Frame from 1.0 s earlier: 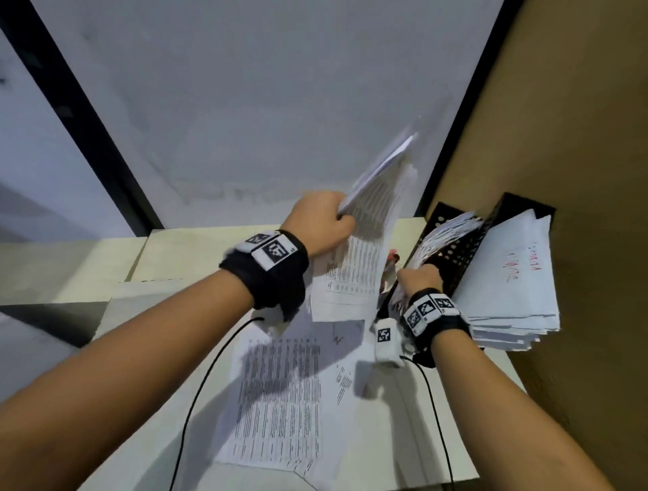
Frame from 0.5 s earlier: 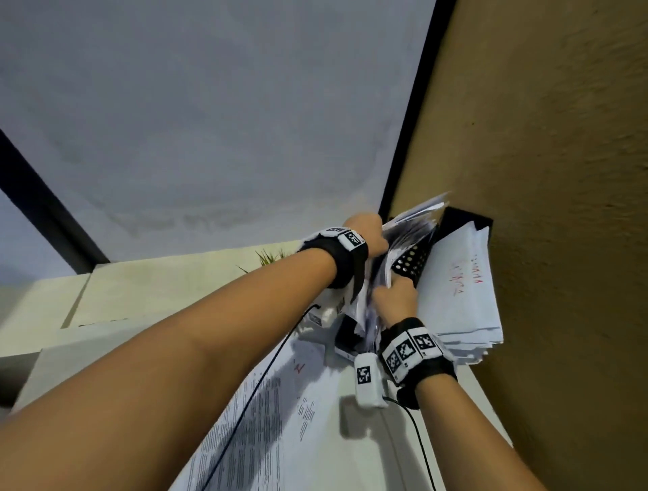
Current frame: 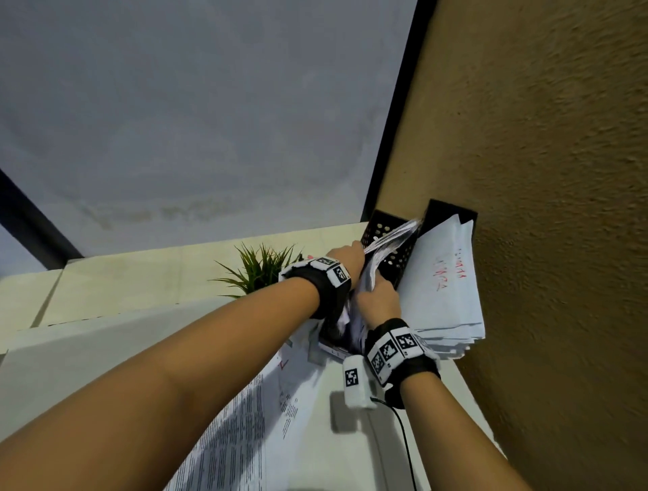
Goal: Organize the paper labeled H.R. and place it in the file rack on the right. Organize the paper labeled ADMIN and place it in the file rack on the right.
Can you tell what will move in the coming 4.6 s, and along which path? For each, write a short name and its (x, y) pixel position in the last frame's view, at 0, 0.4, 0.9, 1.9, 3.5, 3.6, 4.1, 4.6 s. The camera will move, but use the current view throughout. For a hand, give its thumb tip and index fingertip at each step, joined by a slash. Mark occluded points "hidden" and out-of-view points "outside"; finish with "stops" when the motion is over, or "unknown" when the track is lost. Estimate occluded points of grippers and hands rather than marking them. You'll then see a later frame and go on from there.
stack of printed H.R. papers: (377, 258) (379, 251) (365, 274) stops
stack of printed ADMIN papers: (253, 430) (253, 430) (253, 430) (213, 429) (222, 411) (222, 411) (218, 416) (235, 431)
left hand: (356, 265)/(354, 254) (362, 262)/(353, 265) (224, 295)/(227, 292) (159, 406)/(164, 407) (175, 388)/(170, 385) (166, 386)/(162, 387) (157, 403)/(157, 394) (161, 420)/(182, 403)
right hand: (362, 294)/(370, 270) (352, 291)/(363, 278) (285, 319)/(282, 311) (250, 398)/(272, 388) (259, 387)/(268, 373) (263, 385)/(270, 373) (287, 375)/(279, 374) (291, 391)/(286, 375)

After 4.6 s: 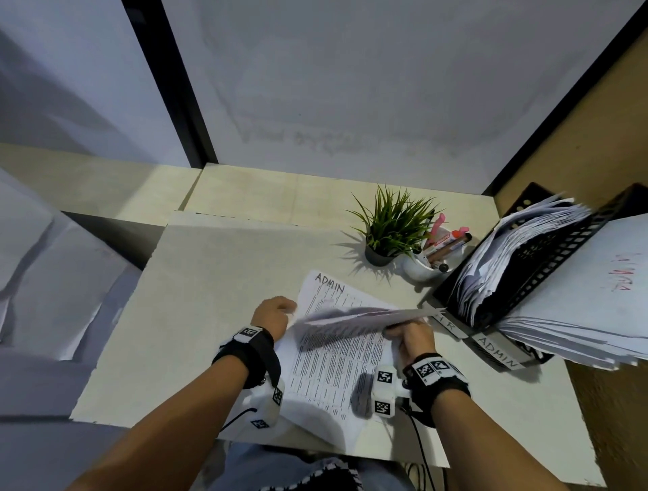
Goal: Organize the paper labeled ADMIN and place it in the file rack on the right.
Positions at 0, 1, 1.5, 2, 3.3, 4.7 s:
stack of printed ADMIN papers: (339, 349) (332, 341) (335, 323) (340, 282) (431, 295) outside
left hand: (279, 317)/(295, 310) (269, 294)/(272, 309) (282, 312)/(301, 291) (304, 286)/(292, 265) (389, 301)/(393, 281) (572, 302)/(617, 271)
right hand: (391, 335)/(393, 319) (387, 337)/(390, 326) (377, 317)/(379, 299) (371, 288)/(381, 272) (463, 288)/(459, 293) (615, 334)/(643, 316)

